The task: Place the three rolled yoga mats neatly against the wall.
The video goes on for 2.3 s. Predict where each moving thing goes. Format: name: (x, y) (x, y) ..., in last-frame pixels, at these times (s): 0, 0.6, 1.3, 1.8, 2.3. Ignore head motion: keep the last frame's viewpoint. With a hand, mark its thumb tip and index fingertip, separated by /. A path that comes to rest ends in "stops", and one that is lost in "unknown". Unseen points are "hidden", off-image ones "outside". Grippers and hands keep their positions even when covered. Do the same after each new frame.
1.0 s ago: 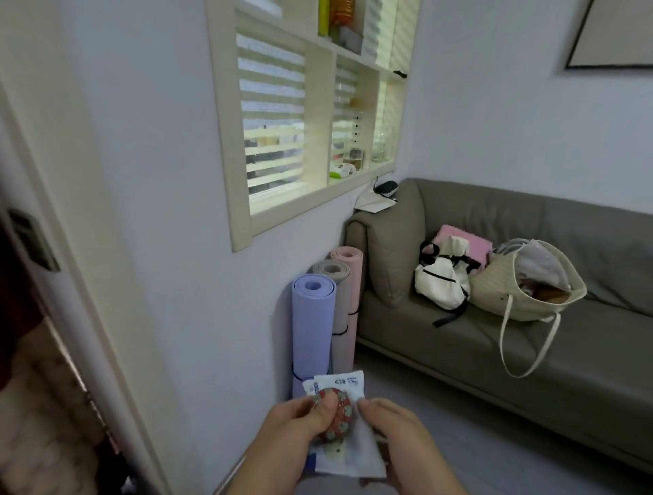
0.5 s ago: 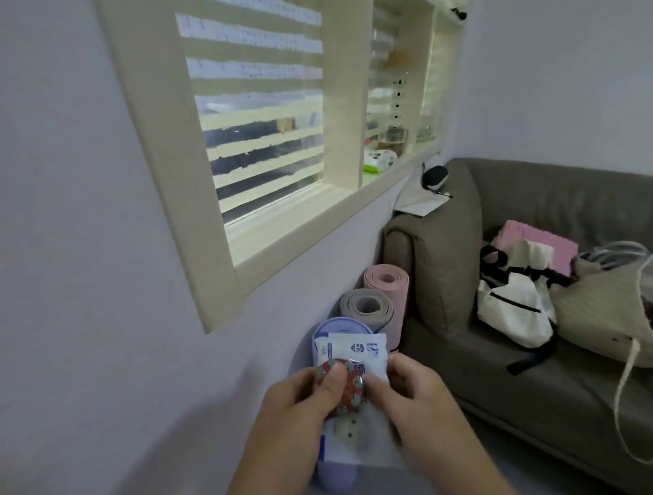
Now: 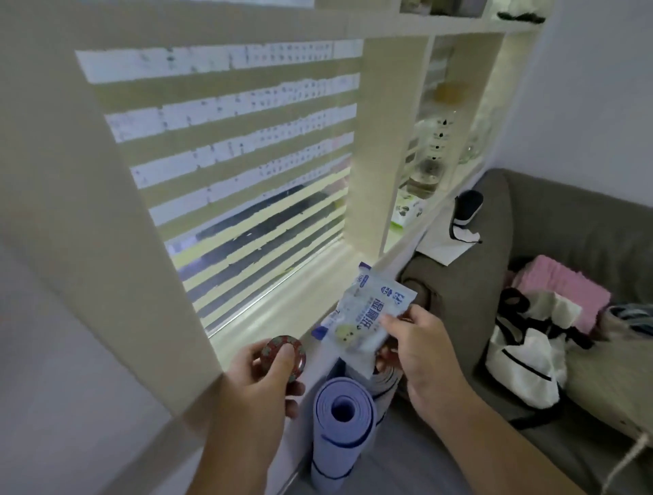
small round red patterned tin: (283, 358) (279, 337) (267, 339) (235, 341) (231, 347)
white and blue wet wipes packet: (364, 318) (338, 263) stops
left hand: (287, 348)/(286, 346) (284, 340)/(275, 325) (270, 347)/(261, 328) (280, 378)/(239, 331) (284, 382)/(245, 336)
right hand: (383, 316)/(376, 312) (343, 262)/(353, 238) (279, 349)/(265, 318) (245, 354)/(222, 317) (250, 358)/(217, 321)

